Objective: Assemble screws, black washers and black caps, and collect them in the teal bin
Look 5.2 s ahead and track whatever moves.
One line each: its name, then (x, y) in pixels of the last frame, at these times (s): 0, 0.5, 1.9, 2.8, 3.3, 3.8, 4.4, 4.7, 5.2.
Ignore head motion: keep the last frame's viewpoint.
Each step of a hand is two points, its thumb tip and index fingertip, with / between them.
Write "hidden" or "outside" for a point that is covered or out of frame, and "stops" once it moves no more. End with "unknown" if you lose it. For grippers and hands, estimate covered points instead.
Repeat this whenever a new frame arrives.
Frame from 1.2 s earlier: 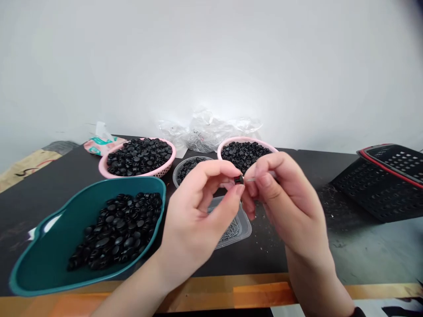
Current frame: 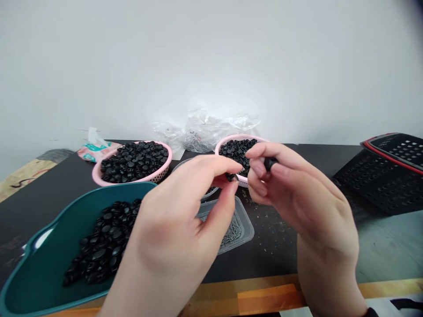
black plastic washer insert: (231, 177) (230, 181) (231, 182) (245, 186) (244, 190) (244, 198) (241, 200) (245, 200) (250, 197)
black plastic cap: (270, 164) (251, 172) (241, 181) (258, 186) (254, 188) (258, 199) (254, 204) (254, 204) (254, 210)
left hand: (227, 186)/(243, 175) (219, 184)/(247, 178) (221, 194)/(251, 161) (242, 185)/(257, 177) (239, 188)/(252, 176) (242, 193)/(258, 189) (227, 194)/(250, 199) (226, 193)/(251, 198) (227, 191)/(259, 191)
right hand: (269, 162)/(249, 159) (253, 174)/(238, 161) (243, 184)/(234, 174) (259, 187)/(252, 165) (256, 193)/(252, 170) (263, 207)/(256, 173) (246, 213)/(252, 177) (243, 220)/(252, 177) (244, 229)/(265, 177)

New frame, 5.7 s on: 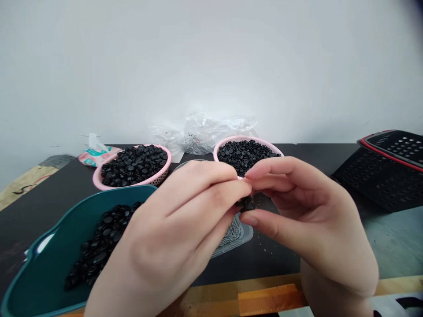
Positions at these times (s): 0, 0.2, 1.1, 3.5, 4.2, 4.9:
black plastic washer insert: hidden hidden hidden hidden (205, 176) (209, 184)
left hand: (226, 197)/(254, 199) (225, 202)/(264, 213) (234, 203)/(250, 200) (191, 177)/(190, 162) (207, 178)/(216, 180) (208, 166)/(208, 179)
right hand: (239, 225)/(250, 180) (238, 227)/(243, 185) (241, 201)/(230, 178) unknown

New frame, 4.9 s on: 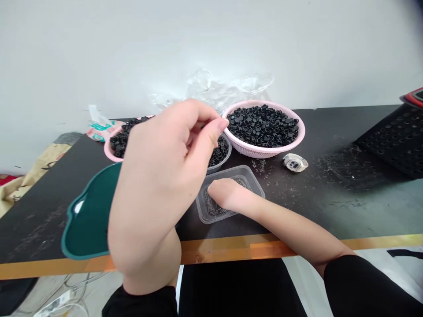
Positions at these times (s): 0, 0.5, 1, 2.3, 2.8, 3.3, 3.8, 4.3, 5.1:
black plastic washer insert: (225, 139) (234, 145) (255, 140) (288, 123) (287, 123) (274, 126) (266, 104) (245, 88) (271, 120)
small coiled metal screw: hidden hidden hidden (294, 115) (303, 114) (285, 124) (279, 96) (250, 79) (276, 117)
left hand: (223, 117)/(221, 135) (251, 158)/(258, 143) (245, 146)/(260, 136) (288, 113)/(291, 144) (282, 124)/(309, 125) (276, 127)/(281, 136) (267, 93)/(277, 123) (236, 79)/(268, 94) (274, 120)/(274, 135)
right hand: (210, 197)/(213, 203) (242, 142)/(245, 142) (258, 149)/(274, 145) unknown

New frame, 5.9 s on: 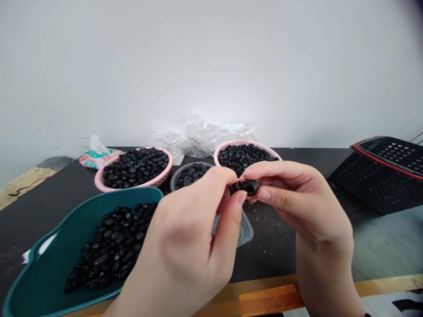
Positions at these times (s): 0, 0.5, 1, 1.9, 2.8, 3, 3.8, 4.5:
black plastic washer insert: (235, 188) (236, 188) (242, 183) (257, 191) (259, 196) (259, 195) (260, 196) (259, 189)
black plastic cap: (251, 187) (247, 183) (246, 178) (267, 190) (271, 196) (271, 195) (270, 197) (267, 192)
left hand: (238, 198)/(241, 203) (238, 196)/(234, 208) (242, 193)/(244, 190) (254, 199)/(260, 183) (254, 207)/(261, 191) (253, 201)/(260, 189) (255, 196)/(270, 189) (240, 196)/(274, 185)
right hand: (253, 195)/(254, 173) (247, 191)/(250, 172) (242, 185)/(244, 170) (270, 199)/(281, 179) (272, 206)/(287, 191) (272, 205)/(283, 189) (263, 208)/(285, 193) (256, 205)/(272, 178)

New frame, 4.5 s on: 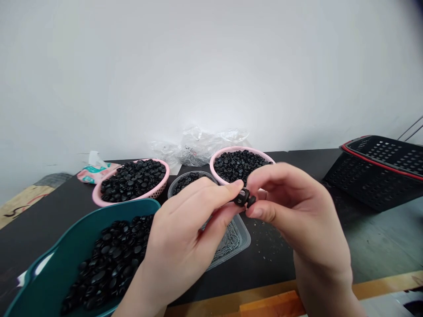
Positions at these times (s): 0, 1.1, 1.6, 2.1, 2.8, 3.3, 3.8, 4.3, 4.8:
black plastic washer insert: (241, 197) (225, 191) hidden hidden hidden hidden hidden hidden hidden
black plastic cap: (248, 199) (227, 191) hidden hidden hidden hidden hidden hidden hidden
black plastic washer insert: hidden hidden hidden (155, 181) (210, 200) (218, 203) (220, 204) (221, 202) (222, 200)
small coiled metal screw: hidden hidden hidden hidden (221, 200) (227, 203) (227, 202) (229, 199) (232, 201)
left hand: (226, 204)/(252, 193) (228, 202)/(222, 163) unknown
right hand: (240, 211)/(249, 187) (217, 204)/(205, 192) (137, 253)/(144, 247) (218, 245)/(215, 254) (228, 195)/(228, 191) (234, 204)/(233, 192) (233, 203)/(231, 191) (234, 203)/(231, 196) (232, 212)/(226, 186)

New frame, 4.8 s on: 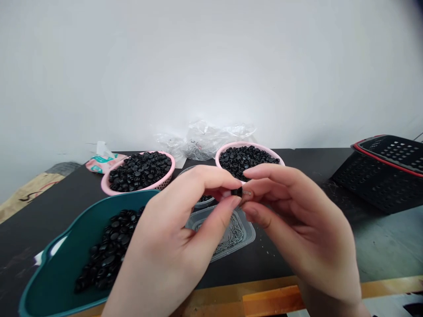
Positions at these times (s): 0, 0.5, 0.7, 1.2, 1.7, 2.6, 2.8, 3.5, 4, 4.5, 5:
black plastic washer insert: (237, 191) (230, 186) (227, 186) (224, 181) (224, 179) (225, 181) (228, 183) (235, 192) (236, 193) (238, 198) (244, 195)
small coiled metal screw: (247, 193) (240, 183) (237, 183) (233, 180) (232, 178) (234, 180) (237, 182) (246, 189) (245, 188) hidden hidden
black plastic cap: hidden hidden hidden hidden hidden (257, 159) (253, 160) (253, 181) (253, 188) (251, 194) (248, 193)
left hand: (230, 197)/(245, 190) (227, 191)/(244, 186) (223, 189)/(240, 182) (223, 187)/(236, 179) (225, 186)/(238, 178) (227, 186)/(237, 180) (226, 189)/(240, 180) (228, 200)/(242, 188) (229, 199)/(243, 192) (227, 201)/(247, 195) (238, 198)/(253, 192)
right hand: (245, 204)/(243, 176) (235, 204)/(232, 211) (229, 213)/(231, 221) (240, 174)/(242, 173) (243, 166)/(245, 164) (252, 154)/(252, 156) (255, 153)/(249, 154) (261, 176)/(249, 172) (260, 186)/(259, 178) (258, 193)/(252, 183) (245, 197)/(243, 177)

